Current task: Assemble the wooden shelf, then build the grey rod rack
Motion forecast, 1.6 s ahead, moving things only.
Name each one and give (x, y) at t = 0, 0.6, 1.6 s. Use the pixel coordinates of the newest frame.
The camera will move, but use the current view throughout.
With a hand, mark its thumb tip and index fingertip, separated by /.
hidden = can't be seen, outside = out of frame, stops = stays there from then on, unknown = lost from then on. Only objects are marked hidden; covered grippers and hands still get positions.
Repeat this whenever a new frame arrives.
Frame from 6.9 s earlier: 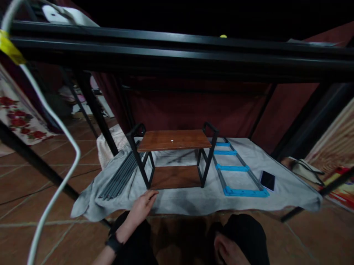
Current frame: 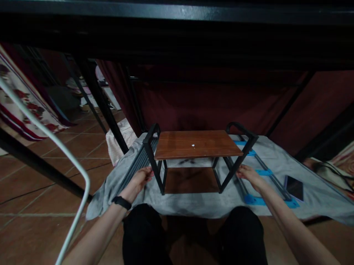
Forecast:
left hand: (153, 171)/(152, 170) (163, 188)/(160, 188) (165, 190)/(160, 192)
right hand: (236, 169)/(235, 168) (221, 188)/(225, 191) (221, 191)/(224, 191)

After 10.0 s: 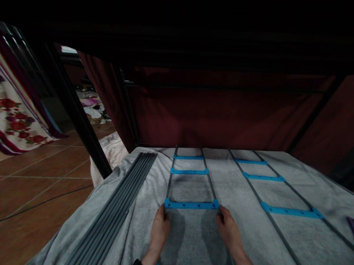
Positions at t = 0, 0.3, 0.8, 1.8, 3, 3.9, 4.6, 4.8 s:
grey ladder frame with blue crossbars: (191, 205) (191, 206) (191, 211) stops
grey metal rod: hidden hidden hidden hidden hidden hidden (122, 211) (153, 196)
grey metal rod: hidden hidden hidden hidden hidden (131, 208) (142, 204) (142, 204)
left hand: (165, 215)/(167, 203) (162, 216)/(164, 205) (165, 222)/(164, 209) (158, 217)/(156, 203) (129, 214)/(129, 209) (130, 214)/(135, 202) (125, 210)/(126, 206) (151, 202)/(152, 198)
right hand: (219, 216)/(217, 209) (219, 217)/(216, 211) (221, 222)/(218, 214) (217, 222)/(217, 208) (224, 217)/(220, 210) (222, 216)/(216, 210) (223, 213)/(218, 206) (222, 209)/(217, 202)

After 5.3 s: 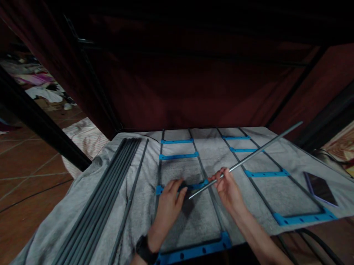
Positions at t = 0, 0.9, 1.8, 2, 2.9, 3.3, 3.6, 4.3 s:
grey metal rod: (246, 159) (241, 96) (209, 86) (206, 87) (207, 89) (200, 92) (195, 95) (202, 80)
left hand: (183, 190)/(186, 182) (179, 191)/(182, 188) (180, 192)/(182, 189) (180, 192)/(183, 190) stops
right hand: (226, 170)/(222, 173) (212, 131)/(214, 142) (198, 125)/(202, 133) (196, 126)/(201, 134) (198, 127)/(200, 133) (195, 127)/(199, 133) (192, 128)/(198, 134) (194, 133)/(197, 140)

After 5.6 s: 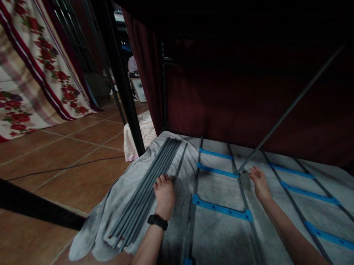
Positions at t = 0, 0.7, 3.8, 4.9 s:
grey metal rod: (157, 188) (170, 172) (269, 104) (265, 101)
left hand: (167, 183)/(169, 181) (168, 178)/(167, 178) (190, 196)/(192, 189) (191, 197)/(193, 189)
right hand: (250, 174)/(253, 169) (218, 191)/(213, 189) (240, 133)/(242, 141) (236, 138)/(236, 144)

